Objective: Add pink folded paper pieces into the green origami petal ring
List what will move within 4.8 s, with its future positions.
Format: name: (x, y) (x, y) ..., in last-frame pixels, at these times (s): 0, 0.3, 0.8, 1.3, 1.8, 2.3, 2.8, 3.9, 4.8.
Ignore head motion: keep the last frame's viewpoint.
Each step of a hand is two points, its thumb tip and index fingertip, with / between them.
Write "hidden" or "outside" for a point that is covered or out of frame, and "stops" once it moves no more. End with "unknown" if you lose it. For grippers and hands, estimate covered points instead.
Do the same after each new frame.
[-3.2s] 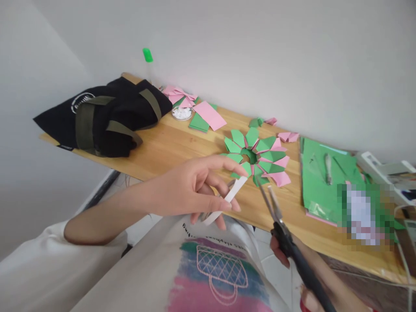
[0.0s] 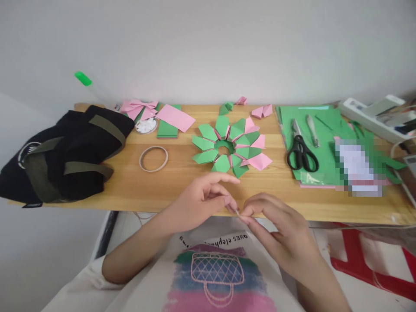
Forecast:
green and pink origami petal ring: (227, 148) (227, 148) (227, 145) (230, 134) (235, 148) (234, 151) (225, 153) (231, 154) (233, 148)
small piece of tape: (237, 211) (257, 200) (262, 134) (255, 129) (248, 123) (239, 116) (234, 117) (252, 109) (248, 103)
left hand: (234, 199)/(240, 183) (230, 177)/(236, 171) (241, 164)/(243, 160) (245, 136)/(249, 142) (256, 138)/(256, 145) (239, 137)/(243, 144) (235, 161)/(240, 165) (246, 141)/(254, 145) (245, 137)/(252, 143)
right hand: (245, 214)/(244, 219) (263, 204)/(264, 204) (256, 157)/(262, 133) (255, 131)/(257, 113) (260, 131)/(259, 104) (247, 139)/(244, 124) (247, 152)/(236, 119) (257, 144)/(257, 114) (249, 134)/(255, 109)

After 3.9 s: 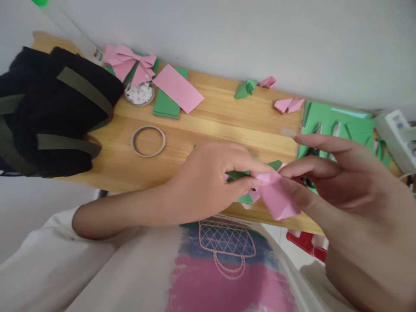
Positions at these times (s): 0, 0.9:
small piece of tape: (288, 133) (287, 124)
right hand: (278, 183)/(292, 140) (274, 171)/(293, 133)

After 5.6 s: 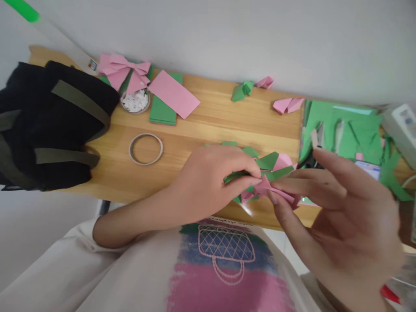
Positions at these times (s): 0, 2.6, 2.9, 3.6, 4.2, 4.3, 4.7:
green and pink origami petal ring: (246, 173) (250, 162) (251, 166) (250, 190) (209, 179) (209, 181) (228, 197)
small piece of tape: (315, 139) (327, 136) (317, 175) (302, 225) (234, 190) (238, 189) (311, 185)
left hand: (258, 176)/(260, 183) (267, 177)/(265, 184) (265, 184)/(261, 186) (256, 238)/(263, 215) (216, 206)/(215, 206) (222, 208)/(219, 209) (251, 201)/(246, 204)
right hand: (270, 201)/(320, 149) (274, 193)/(326, 138) unknown

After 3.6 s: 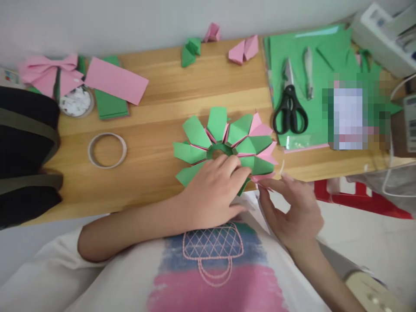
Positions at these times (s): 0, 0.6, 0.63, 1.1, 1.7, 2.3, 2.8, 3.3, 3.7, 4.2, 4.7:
green and pink origami petal ring: (224, 154) (171, 155) (174, 158) (204, 169) (200, 163) (200, 164) (201, 163) (201, 162) stops
small piece of tape: (282, 168) (197, 155) (201, 153) (279, 120) (248, 124) (260, 123) (264, 122) (271, 117) (274, 116) (272, 115) (263, 112)
left hand: (245, 201)/(247, 176) (194, 182)/(196, 183) (202, 183)/(201, 185) (229, 165)/(226, 171) (225, 155)/(224, 160) (225, 156)/(227, 159) (228, 151)/(227, 159) (226, 147)/(227, 156) stops
right hand: (265, 185)/(285, 164) (222, 163)/(197, 163) (226, 161)/(202, 161) (260, 156)/(277, 123) (243, 166)/(248, 124) (236, 162)/(258, 127) (239, 160)/(264, 127) (239, 156)/(272, 120) (243, 152)/(274, 119) (245, 149)/(272, 119) (244, 147)/(267, 117)

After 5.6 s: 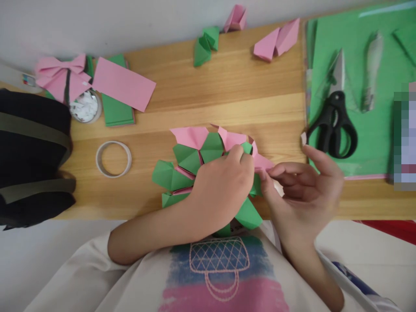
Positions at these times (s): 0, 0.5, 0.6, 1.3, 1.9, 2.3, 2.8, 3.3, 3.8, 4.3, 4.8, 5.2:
green and pink origami petal ring: (208, 179) (208, 180) (208, 180) (207, 177) (205, 182) (204, 186) (186, 204) (171, 200) (177, 197) (197, 202) (183, 194) (171, 179)
small piece of tape: (304, 139) (301, 138) (300, 138) (292, 134) (286, 138) (299, 139) (199, 132) (167, 129) (192, 142) (244, 157) (192, 122) (179, 86)
left hand: (243, 167)/(239, 174) (243, 167)/(240, 173) (242, 168)/(240, 173) (251, 175)/(249, 170) (247, 174)/(243, 176) (239, 175)/(237, 181) (218, 179)/(221, 185) (203, 173)/(205, 185) (213, 177)/(214, 175) (186, 242)/(182, 220) (219, 176)/(222, 179) (201, 149)/(201, 156)
right hand: (258, 177)/(305, 147) (258, 175)/(303, 148) (259, 175)/(301, 146) (261, 168)/(296, 140) (259, 168)/(290, 145) (259, 185)/(306, 151) (223, 183)/(189, 146) (200, 181)/(153, 139) (212, 182)/(176, 149) (250, 189)/(236, 172) (213, 185)/(193, 135) (221, 157)/(172, 96)

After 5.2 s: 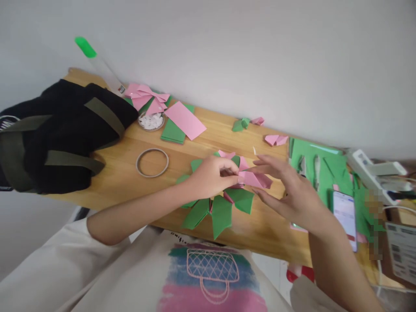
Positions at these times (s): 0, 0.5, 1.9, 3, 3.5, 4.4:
small piece of tape: (254, 151) (252, 147) (251, 193) (276, 180) (267, 184) (276, 180)
left hand: (240, 179)/(241, 183) (238, 180)/(237, 181) (230, 210)/(233, 219) (234, 203)/(228, 212) (235, 205)/(230, 214) (235, 197)/(231, 206)
right hand: (256, 187)/(257, 156) (257, 180)/(253, 150) (261, 218)/(260, 194) (247, 197)/(274, 183) (247, 198)/(265, 187) (253, 195)/(275, 184)

